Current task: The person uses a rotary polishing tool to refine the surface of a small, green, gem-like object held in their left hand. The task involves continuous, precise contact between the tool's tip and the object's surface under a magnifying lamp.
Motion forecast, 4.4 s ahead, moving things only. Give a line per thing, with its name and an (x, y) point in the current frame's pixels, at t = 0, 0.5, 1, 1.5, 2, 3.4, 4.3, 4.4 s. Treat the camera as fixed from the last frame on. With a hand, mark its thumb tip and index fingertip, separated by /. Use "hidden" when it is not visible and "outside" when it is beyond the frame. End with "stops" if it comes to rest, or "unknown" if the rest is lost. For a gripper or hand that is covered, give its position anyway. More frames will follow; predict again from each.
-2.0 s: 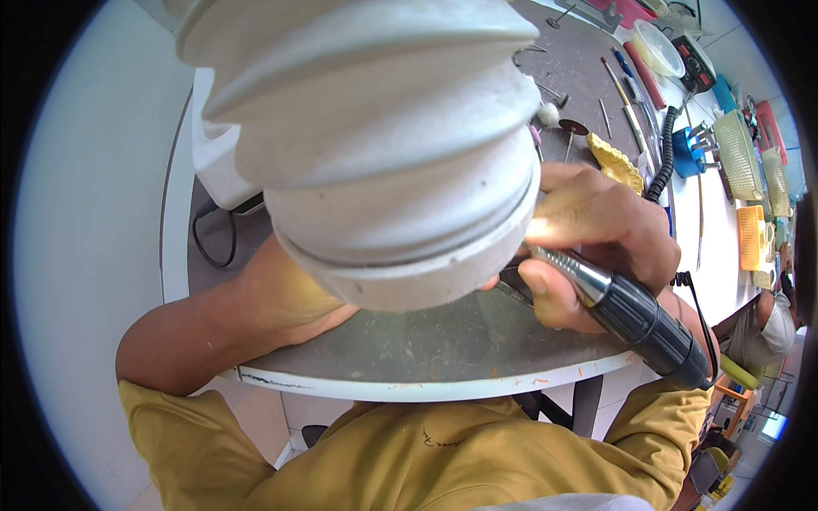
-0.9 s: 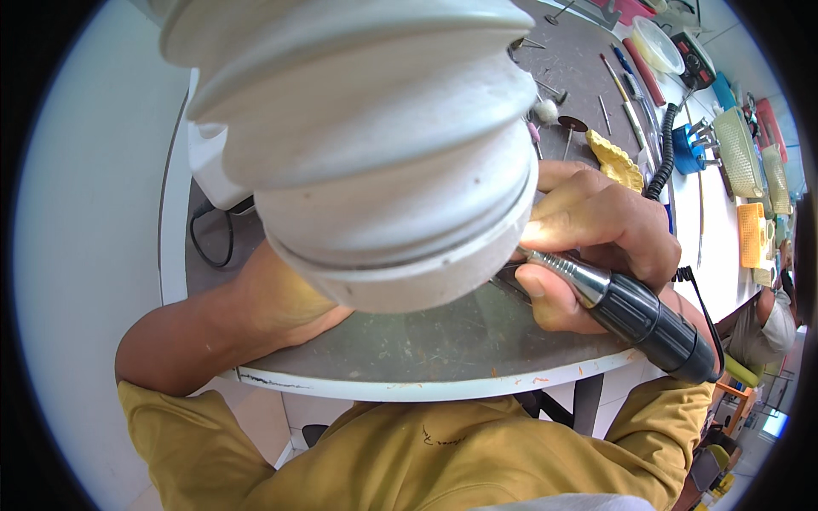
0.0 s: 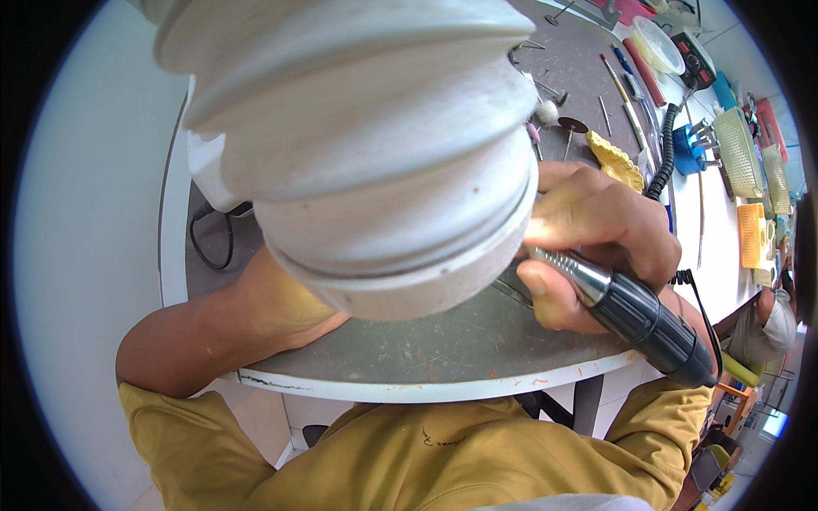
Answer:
left hand: (379, 209)/(403, 202) (379, 213)/(404, 202) (382, 212)/(408, 200) (385, 211)/(411, 199) (391, 218)/(411, 207) stops

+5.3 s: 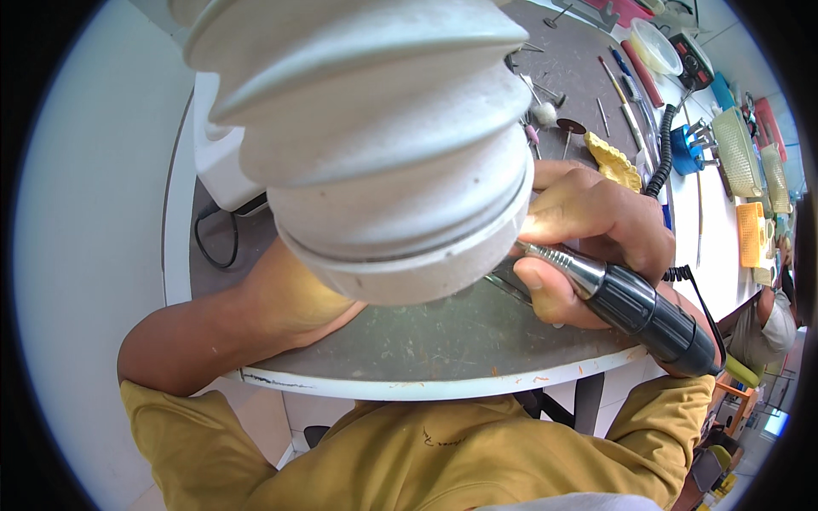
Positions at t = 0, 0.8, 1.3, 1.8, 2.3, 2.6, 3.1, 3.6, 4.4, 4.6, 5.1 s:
left hand: (395, 220)/(415, 206) (398, 224)/(414, 210) (390, 215)/(411, 202) (395, 219)/(414, 208) (397, 214)/(416, 204) (388, 211)/(408, 201) (394, 219)/(416, 206) (398, 226)/(420, 209) (403, 227)/(429, 206) (412, 222)/(438, 201) (447, 219)/(475, 192)
right hand: (515, 268)/(522, 219) (518, 266)/(528, 215) (524, 267)/(536, 222) (511, 271)/(532, 226) (511, 269)/(528, 228) (520, 264)/(537, 218) (535, 264)/(542, 222) (523, 262)/(536, 218) stops

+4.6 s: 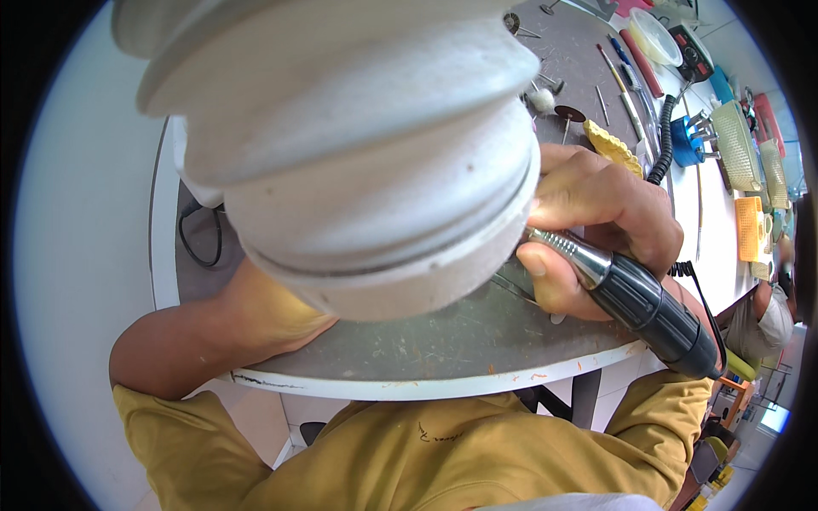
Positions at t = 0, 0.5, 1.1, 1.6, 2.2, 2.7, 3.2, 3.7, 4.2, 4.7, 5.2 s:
left hand: (399, 216)/(427, 192) (436, 213)/(466, 182) (457, 214)/(473, 178) (447, 210)/(467, 177) (438, 215)/(460, 181) (441, 210)/(464, 175) (451, 212)/(465, 174) (434, 224)/(455, 190) (446, 223)/(486, 188) (435, 225)/(460, 192) (445, 224)/(470, 188)
right hand: (518, 261)/(529, 214) (516, 259)/(529, 210) (515, 258)/(527, 211) (512, 259)/(527, 208) (513, 259)/(525, 212) (523, 260)/(526, 212) (526, 254)/(532, 218) (516, 240)/(531, 210) (513, 250)/(525, 222) (515, 242)/(529, 213) (516, 249)/(531, 220)

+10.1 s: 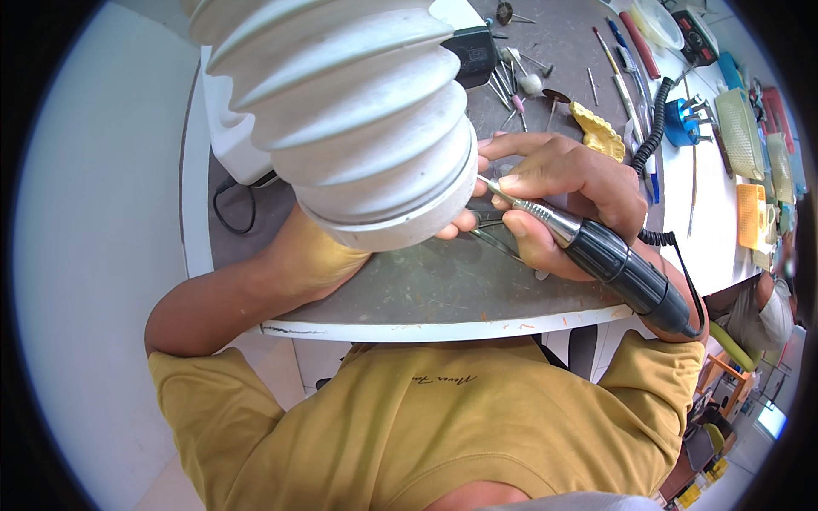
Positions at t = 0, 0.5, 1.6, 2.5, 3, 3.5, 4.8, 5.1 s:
black and silver rotary handpiece: (593, 248) (587, 251) (593, 264) (592, 266) (599, 265) (593, 262) stops
left hand: (435, 188)/(463, 160) (427, 194)/(453, 159) (431, 197)/(456, 163) (427, 191)/(452, 158) (400, 187)/(409, 151) (417, 203)/(433, 165) (432, 188)/(454, 159) (433, 197)/(453, 164)
right hand: (503, 212)/(513, 188) (499, 216)/(508, 191) (509, 225)/(512, 198) (503, 226)/(514, 204) (517, 221)/(523, 186) (513, 220)/(513, 187) stops

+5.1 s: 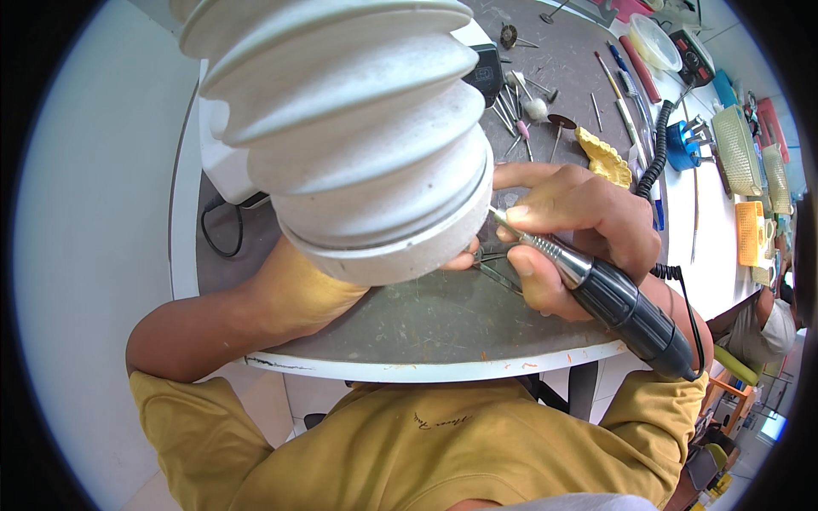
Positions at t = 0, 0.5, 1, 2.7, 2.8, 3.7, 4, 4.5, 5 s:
left hand: (437, 225)/(457, 192) (401, 237)/(409, 203) (408, 239)/(416, 204) (438, 222)/(460, 191) (434, 217)/(460, 189) (430, 214)/(463, 184) (451, 230)/(474, 188) (446, 241)/(464, 193) (442, 247)/(454, 202)
right hand: (511, 252)/(519, 213) (530, 256)/(539, 226) (505, 265)/(520, 228) (507, 247)/(516, 216) (506, 249)/(515, 215) (511, 256)/(515, 214) (512, 254)/(515, 215) (514, 257)/(519, 223) (506, 260)/(517, 223)

